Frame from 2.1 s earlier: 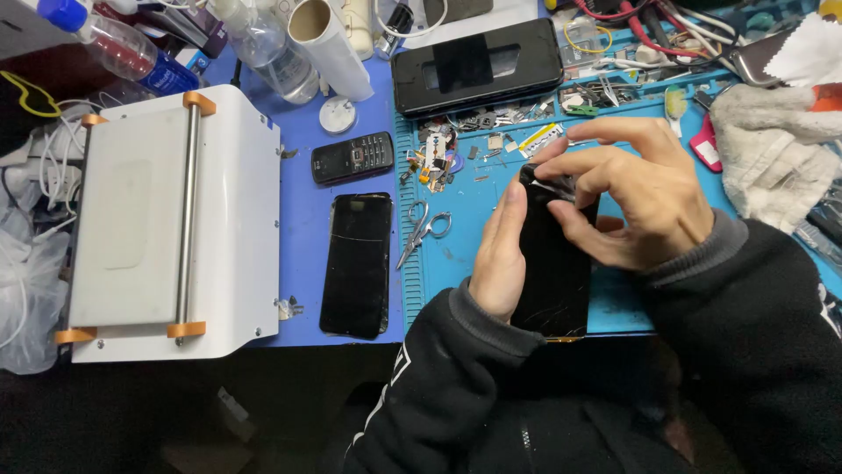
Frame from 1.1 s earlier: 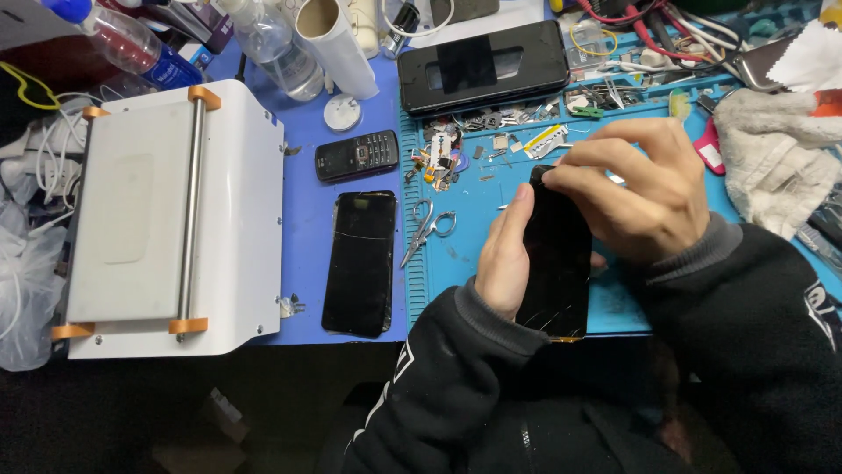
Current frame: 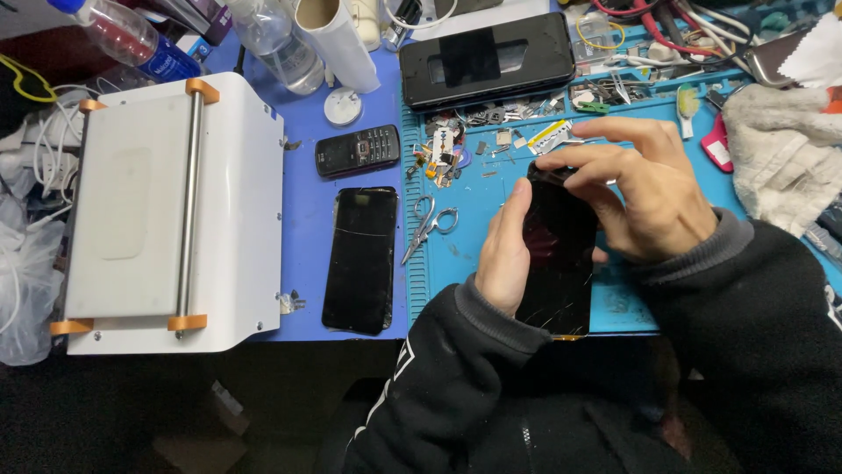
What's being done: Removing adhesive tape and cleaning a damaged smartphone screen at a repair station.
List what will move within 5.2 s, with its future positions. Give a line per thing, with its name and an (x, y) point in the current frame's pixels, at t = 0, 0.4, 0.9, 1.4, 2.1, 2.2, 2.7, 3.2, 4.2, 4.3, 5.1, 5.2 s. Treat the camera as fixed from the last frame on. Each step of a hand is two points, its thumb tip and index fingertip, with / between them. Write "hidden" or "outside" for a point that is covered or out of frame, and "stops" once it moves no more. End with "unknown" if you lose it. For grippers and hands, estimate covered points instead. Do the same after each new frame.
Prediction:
left hand: (517, 183)/(576, 191) (519, 186)/(560, 185) (521, 184)/(582, 171) (516, 188)/(550, 180) (534, 183)/(603, 195) (531, 182)/(598, 184) (520, 179)/(586, 192) (535, 182)/(602, 186) (569, 211)/(569, 145) (569, 212)/(567, 145) (574, 214)/(578, 154) (574, 212)/(573, 155)
right hand: (577, 187)/(580, 176) (576, 200)/(577, 190) (573, 194)/(543, 167) (565, 184)/(545, 167) (577, 187)/(574, 169) (575, 184)/(576, 164) (572, 185)/(571, 167) (567, 188)/(582, 162) (579, 170)/(567, 152) (581, 172)/(566, 151) (593, 189)/(566, 152) (594, 207)/(563, 162)

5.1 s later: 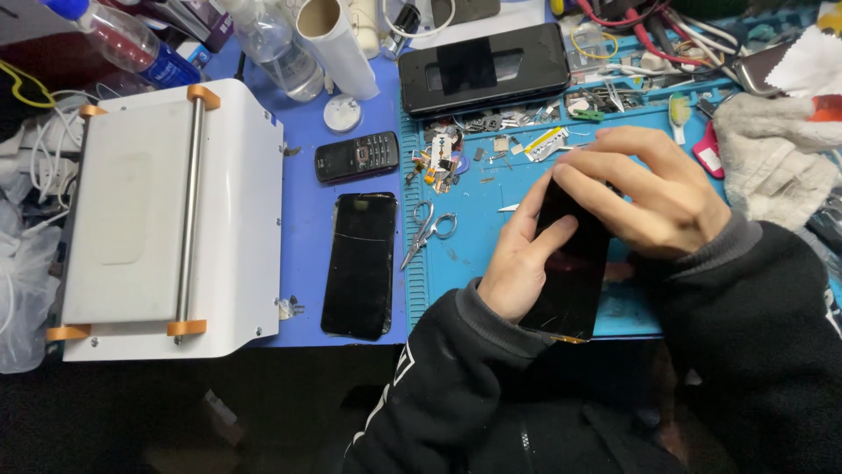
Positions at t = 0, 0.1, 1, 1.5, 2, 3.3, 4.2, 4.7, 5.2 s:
cracked black smartphone display panel: (570, 253) (570, 255) (568, 248) (566, 249) (562, 245) (573, 255) (578, 268) (578, 272) (575, 265)
left hand: (571, 221)/(576, 162) (571, 219)/(570, 163) (564, 215)/(573, 160) (565, 221)/(560, 166) (557, 212)/(560, 153) (572, 233)/(562, 155) (557, 208)/(567, 175) (560, 209)/(571, 185) (550, 205)/(563, 182)
right hand: (590, 196)/(564, 160) (591, 214)/(561, 170) (576, 194)/(561, 159) (577, 192)/(546, 157) (564, 174)/(558, 148) (581, 197)/(573, 181) (577, 185)/(585, 172) (575, 182)/(600, 186) (576, 207)/(578, 179)

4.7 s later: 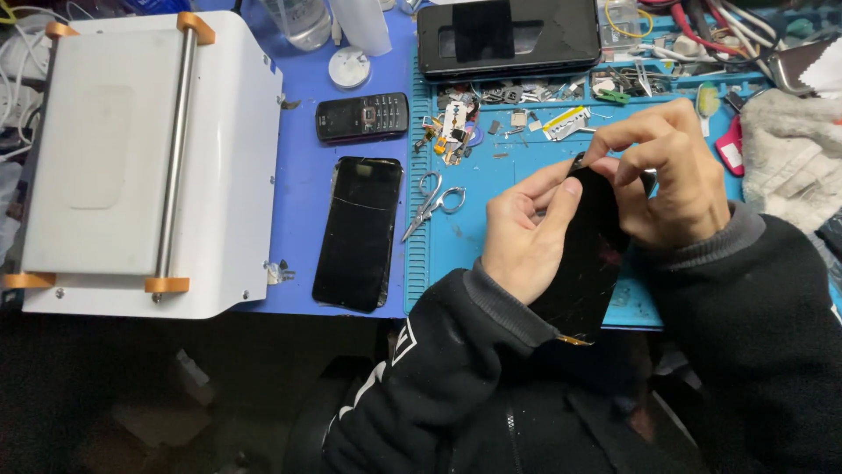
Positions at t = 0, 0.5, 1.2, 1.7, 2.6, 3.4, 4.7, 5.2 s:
cracked black smartphone display panel: (588, 253) (585, 246) (588, 236) (585, 237) (586, 236) (588, 241) (586, 247) (589, 252)
left hand: (577, 185)/(591, 160) (568, 180)/(582, 157) (575, 182)/(581, 145) (561, 174)/(568, 139) (570, 178)/(570, 133) (574, 180)/(576, 140) (570, 178)/(573, 155) (573, 180)/(575, 158)
right hand: (600, 157)/(632, 162) (597, 184)/(606, 153) (586, 153)/(592, 143) (586, 173)/(591, 168) (589, 168)/(583, 139) (592, 165)/(604, 151) (589, 160)/(597, 167) (593, 167)/(613, 174)

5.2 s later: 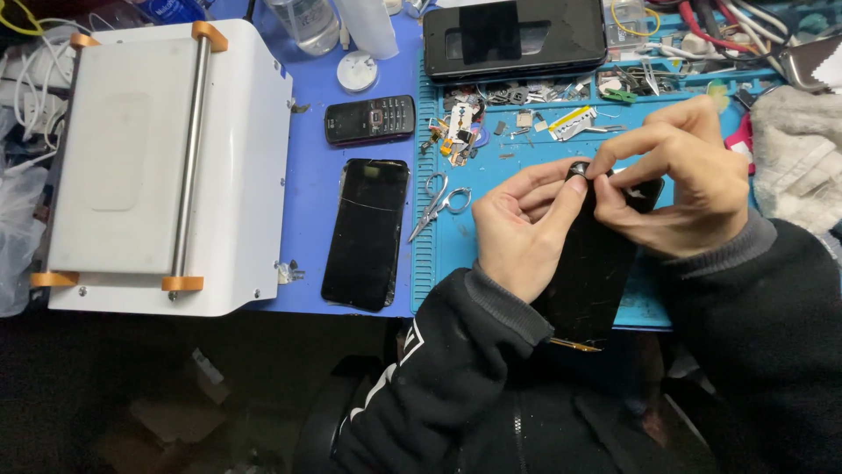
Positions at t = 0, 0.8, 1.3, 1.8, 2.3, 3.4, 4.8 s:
cracked black smartphone display panel: (595, 255) (598, 257) (597, 256) (590, 250) (590, 252) (611, 230) (638, 211)
left hand: (579, 184)/(581, 162) (584, 186)/(587, 164) (579, 185)/(584, 158) (575, 182)/(576, 157) (573, 182)/(576, 154) (582, 187)/(569, 149) (569, 184)/(597, 163)
right hand: (599, 171)/(618, 178) (613, 187)/(633, 187) (595, 187)/(647, 138) (595, 164)/(594, 154) (594, 174)/(602, 161) (608, 167)/(587, 139) (589, 180)/(612, 160)

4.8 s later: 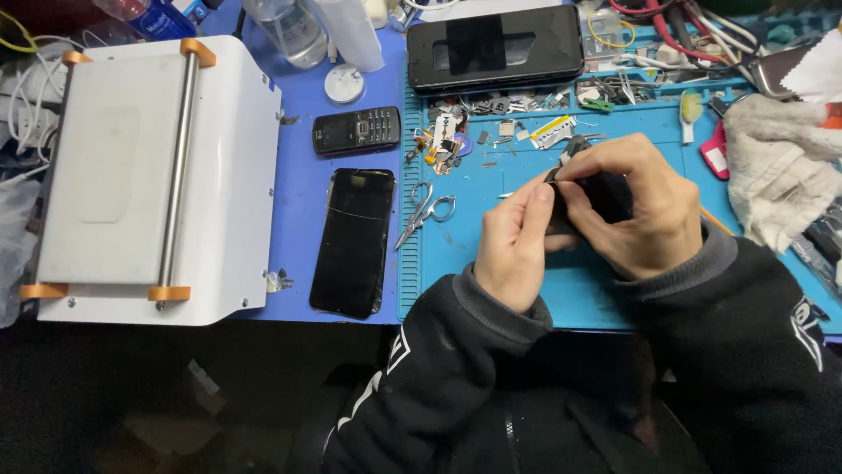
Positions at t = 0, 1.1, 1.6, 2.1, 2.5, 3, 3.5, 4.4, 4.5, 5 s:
right hand: (564, 182)/(582, 162) (564, 202)/(588, 192) (597, 188)/(619, 187) (608, 195)/(582, 171) (585, 163)/(587, 136) (572, 186)/(567, 167) (558, 187)/(582, 184) (586, 180)/(569, 157) (587, 173)/(567, 153) (579, 183)/(584, 175)

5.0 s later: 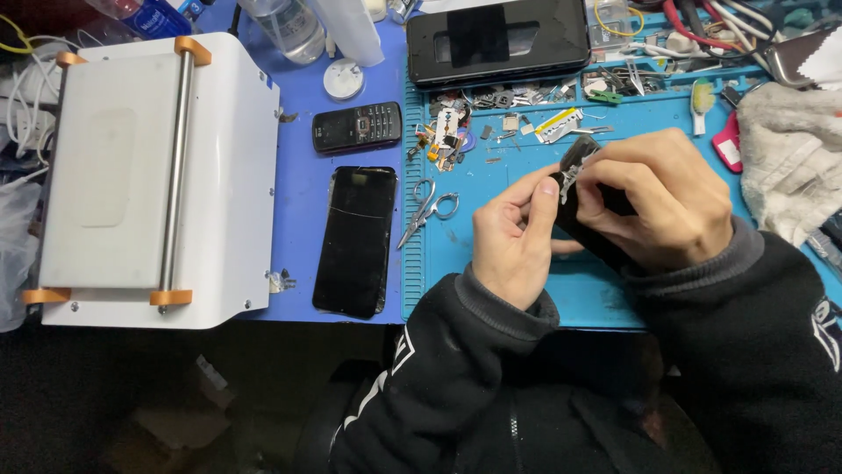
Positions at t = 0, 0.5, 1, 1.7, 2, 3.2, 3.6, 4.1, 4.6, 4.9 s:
cracked black smartphone display panel: (612, 219) (612, 220) (611, 221) (617, 224) (615, 227) (617, 238) (613, 228) (607, 224) (617, 222) (620, 230)
right hand: (585, 177)/(591, 169) (616, 163)/(637, 144) (632, 182)/(627, 179) (593, 187)/(587, 163) (588, 172)/(595, 162) (584, 181)/(610, 149) (593, 181)/(594, 157) (577, 180)/(583, 168) (584, 196)/(597, 175) (581, 198)/(606, 172)

